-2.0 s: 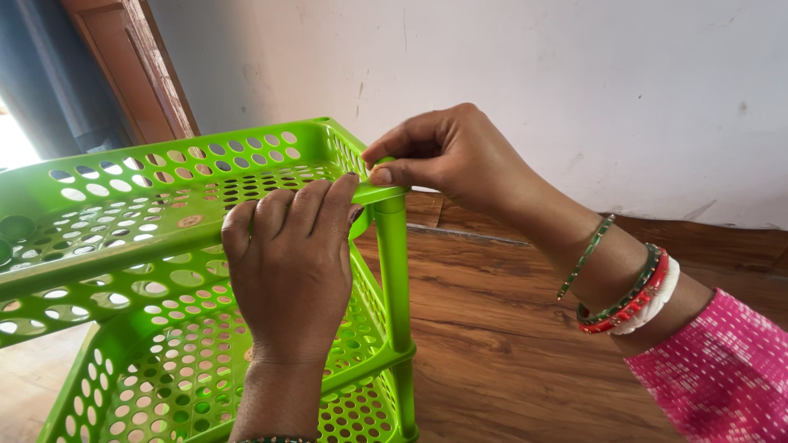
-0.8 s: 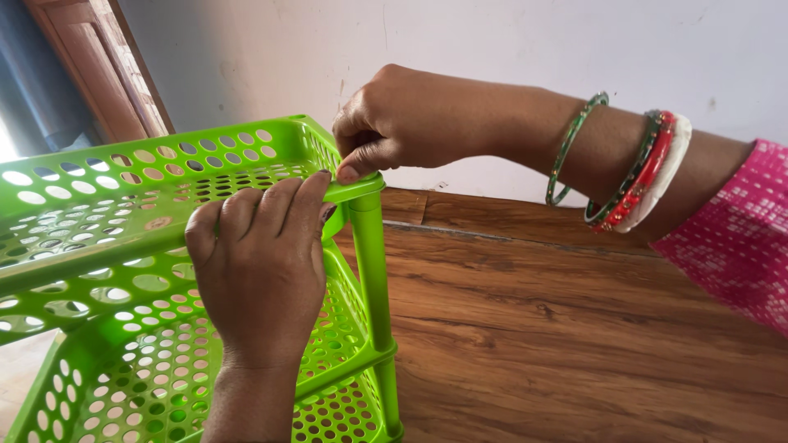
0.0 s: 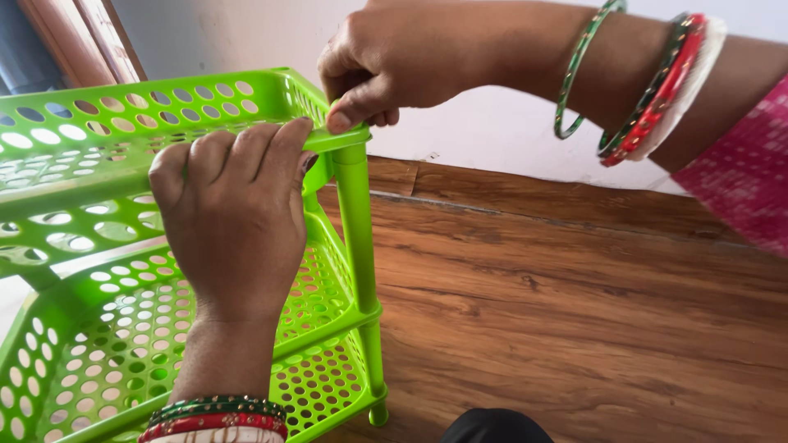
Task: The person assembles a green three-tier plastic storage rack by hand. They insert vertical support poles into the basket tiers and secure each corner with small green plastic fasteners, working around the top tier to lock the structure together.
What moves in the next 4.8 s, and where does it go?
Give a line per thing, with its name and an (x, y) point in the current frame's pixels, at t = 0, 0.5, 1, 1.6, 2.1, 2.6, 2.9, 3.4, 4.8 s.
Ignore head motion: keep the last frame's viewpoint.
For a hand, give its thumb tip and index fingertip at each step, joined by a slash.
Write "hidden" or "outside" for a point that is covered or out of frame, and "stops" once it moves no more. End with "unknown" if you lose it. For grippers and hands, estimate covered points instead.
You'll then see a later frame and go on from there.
green three-tier plastic rack: (166, 252) (169, 256) (166, 256) (160, 255) (161, 262) (159, 264) (157, 262) (153, 266) (148, 269)
left hand: (305, 152)/(298, 132) (298, 158)/(295, 132) (301, 157)/(299, 132) (300, 152)/(295, 131) (301, 157)/(300, 127) (313, 157)/(306, 132) (310, 156)/(303, 133) (311, 155)/(298, 129) (323, 155)/(310, 127)
right hand: (332, 128)/(355, 121) (359, 132)/(325, 115) (341, 125)/(352, 110) (348, 128)/(337, 116) (339, 132)/(333, 100) (351, 125)/(349, 104) (336, 142)/(352, 108) (321, 92)/(389, 110) (330, 97)/(393, 112)

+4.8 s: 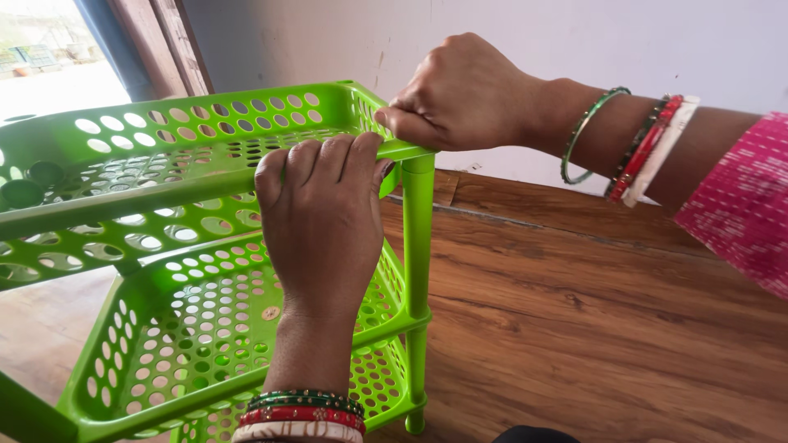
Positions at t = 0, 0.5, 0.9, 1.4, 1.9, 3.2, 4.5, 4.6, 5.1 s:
green three-tier plastic rack: (228, 258) (229, 264) (222, 266) (230, 266) (227, 264) (217, 277) (209, 281) stops
right hand: (388, 113)/(444, 128) (383, 128)/(428, 127) (401, 112)/(444, 127) (386, 116)/(435, 127) (376, 122)/(426, 122) (401, 109)/(449, 122) (407, 99)/(456, 118) (404, 109)/(460, 120) (409, 101)/(455, 122)

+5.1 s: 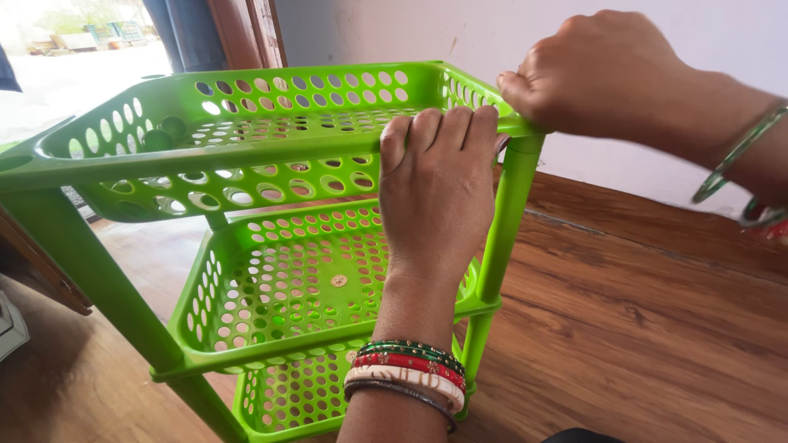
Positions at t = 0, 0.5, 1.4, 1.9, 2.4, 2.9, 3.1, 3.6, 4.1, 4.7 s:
right hand: (513, 83)/(557, 109) (496, 103)/(527, 109) (532, 98)/(572, 116) (499, 105)/(531, 105) (506, 104)/(538, 96) (543, 111)/(523, 97) (527, 111)/(531, 98) (551, 100)/(521, 102) (546, 102)/(537, 94) (552, 104)/(526, 92)

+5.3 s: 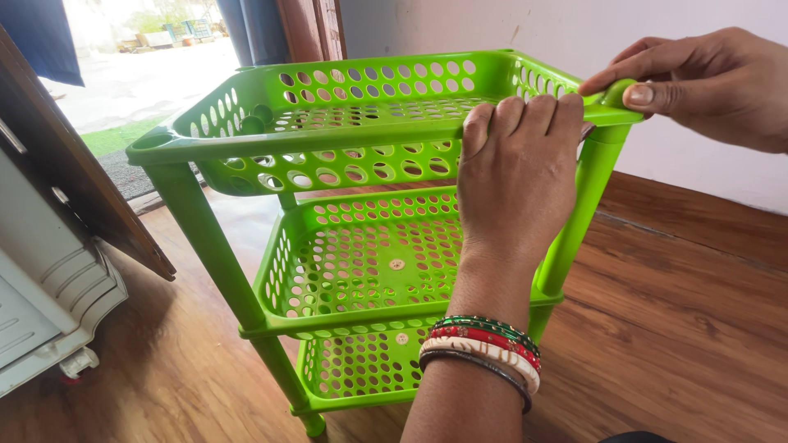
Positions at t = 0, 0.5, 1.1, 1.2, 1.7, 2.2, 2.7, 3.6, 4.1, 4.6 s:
small green plastic cap: (619, 94) (616, 92) (611, 93) (609, 93) (613, 92) (607, 98) (598, 95) stops
left hand: (583, 125)/(570, 113) (576, 128)/(566, 115) (569, 127)/(561, 120) (572, 124)/(561, 117) (579, 123)/(564, 111) (574, 124)/(561, 116) (561, 127)/(554, 116) (561, 122)/(553, 120) (560, 122)/(552, 117) (563, 121)/(554, 124)
right hand: (625, 96)/(591, 91) (603, 108)/(610, 95) (596, 101)/(616, 93) (588, 101)/(614, 93) (613, 91)/(600, 84) (607, 91)/(588, 88) (585, 106)/(604, 97) (588, 103)/(593, 92) (574, 100)/(608, 97) (594, 99)/(588, 89)

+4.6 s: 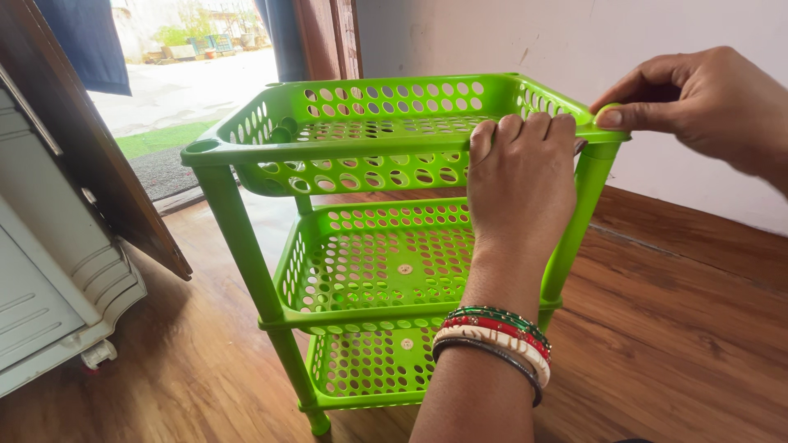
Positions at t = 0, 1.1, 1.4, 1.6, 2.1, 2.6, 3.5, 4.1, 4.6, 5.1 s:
small green plastic cap: (608, 116) (611, 117) (603, 116) (603, 116) (603, 117) (606, 115) (602, 116) (599, 117) (591, 113) (605, 117)
left hand: (571, 140)/(563, 142) (571, 137)/(561, 134) (568, 140)/(559, 135) (565, 141)/(557, 137) (570, 137)/(558, 137) (565, 136)/(558, 131) (567, 138)/(558, 135) (583, 142)/(585, 91) (573, 139)/(584, 118) (508, 120)/(455, 134)
right hand: (600, 120)/(596, 110) (609, 116)/(591, 107) (600, 117)/(599, 108) (591, 121)/(605, 111) (601, 117)/(599, 101) (613, 112)/(587, 100) (609, 108)/(595, 98) (601, 154)/(609, 93) (601, 153)/(617, 104) (518, 119)/(511, 120)

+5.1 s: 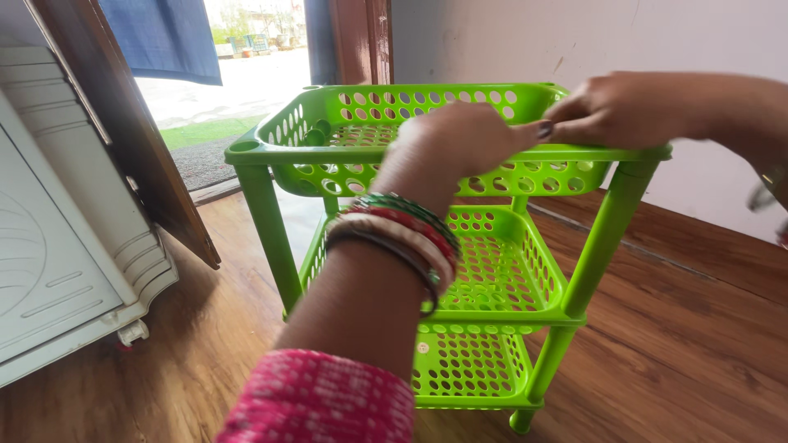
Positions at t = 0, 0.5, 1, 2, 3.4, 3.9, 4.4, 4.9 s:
green three-tier plastic rack: (428, 240) (434, 240) (428, 233) (430, 217) (425, 230) (426, 228) (455, 191) (436, 203)
small green plastic cap: (645, 134) (660, 139) (660, 139) (660, 139) (660, 139) (660, 139) hidden hidden
small green plastic cap: (314, 138) (314, 138) (314, 138) (314, 138) (314, 138) (314, 138) (372, 105) hidden
small green plastic cap: (323, 128) (323, 128) (323, 128) (323, 128) (323, 128) (323, 128) (323, 128) (396, 122)
left hand: (543, 132)/(487, 144) (535, 201)/(500, 156) (475, 164)/(425, 160) (497, 190)/(479, 158) (411, 232)/(372, 209) (506, 227)/(456, 206) (467, 158)/(476, 86) (411, 191)/(371, 153)
right hand: (553, 131)/(546, 132) (539, 152)/(545, 151) (557, 130)/(563, 171) (524, 189)/(528, 141) (490, 217)/(511, 209) (450, 109)/(458, 127) (379, 112)/(370, 90) (414, 126)/(397, 122)

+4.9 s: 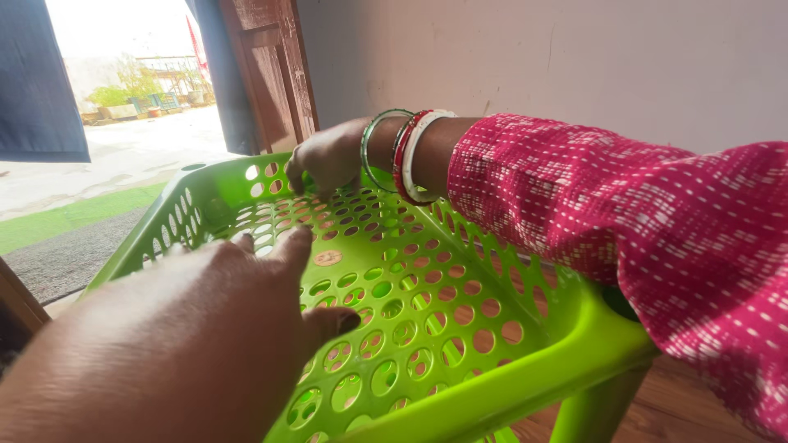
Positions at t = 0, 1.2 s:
green three-tier plastic rack: (357, 338) (351, 384)
small green plastic cap: (313, 185) (483, 421)
left hand: (316, 336)/(255, 280) (334, 355)/(315, 294)
right hand: (327, 201)/(307, 197) (429, 342)/(394, 319)

